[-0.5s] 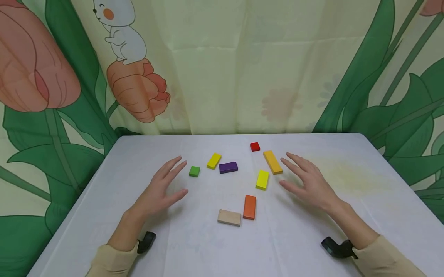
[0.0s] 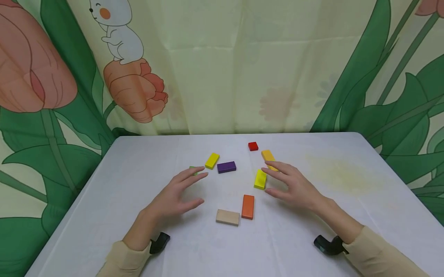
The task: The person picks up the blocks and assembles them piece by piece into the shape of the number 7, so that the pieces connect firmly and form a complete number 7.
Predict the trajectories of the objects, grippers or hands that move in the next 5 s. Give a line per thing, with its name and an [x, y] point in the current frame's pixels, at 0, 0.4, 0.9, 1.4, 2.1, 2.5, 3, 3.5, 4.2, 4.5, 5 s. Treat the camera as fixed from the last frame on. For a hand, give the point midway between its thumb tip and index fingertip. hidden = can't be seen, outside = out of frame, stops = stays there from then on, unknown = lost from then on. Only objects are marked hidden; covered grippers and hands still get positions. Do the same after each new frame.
natural wood rectangular block: [228, 217] [228, 217] [228, 217] [228, 218] [227, 215] [227, 213] [228, 216] [228, 216] [231, 213] [233, 211] [234, 209]
orange rectangular block: [248, 206] [248, 206] [248, 206] [248, 207] [247, 203] [246, 197] [247, 195] [246, 193] [242, 190] stops
left hand: [207, 189] [220, 201] [227, 215] [228, 219] [226, 218] [227, 217] [226, 221] [228, 224] [232, 221] [235, 219] [237, 218]
right hand: [267, 181] [256, 190] [249, 201] [247, 205] [246, 200] [246, 195] [246, 192] [246, 192] [243, 188] stops

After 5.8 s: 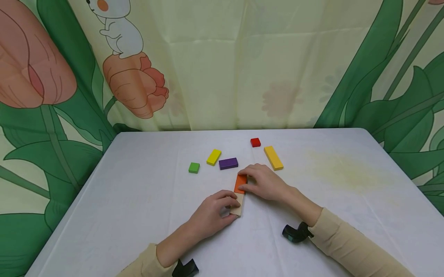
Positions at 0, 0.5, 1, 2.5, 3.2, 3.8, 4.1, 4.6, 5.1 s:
right hand: [241, 182] [241, 182] [240, 183] [240, 185] [241, 186] [242, 186] [242, 185] [250, 175] [261, 171]

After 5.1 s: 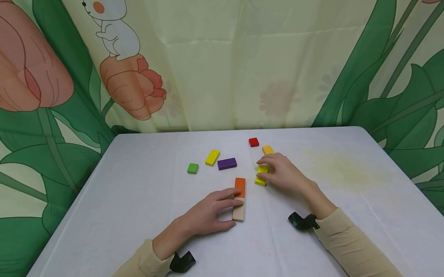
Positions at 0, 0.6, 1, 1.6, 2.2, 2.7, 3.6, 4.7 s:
bright yellow rectangular block: [262, 175] [261, 175] [258, 173] [247, 169] [245, 170] stops
right hand: [260, 171] [262, 172] [258, 169] [248, 166] [245, 167] stops

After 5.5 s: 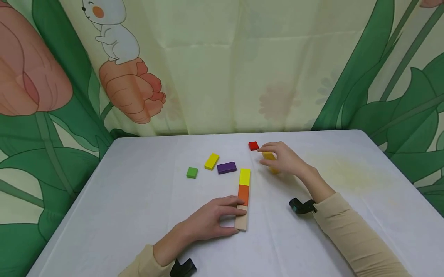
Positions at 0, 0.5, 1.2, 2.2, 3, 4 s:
long amber block: [271, 160] [271, 161] [272, 161] [259, 162] [251, 160] [248, 158]
right hand: [262, 157] [272, 159] [274, 160] [261, 161] [253, 159] [246, 154]

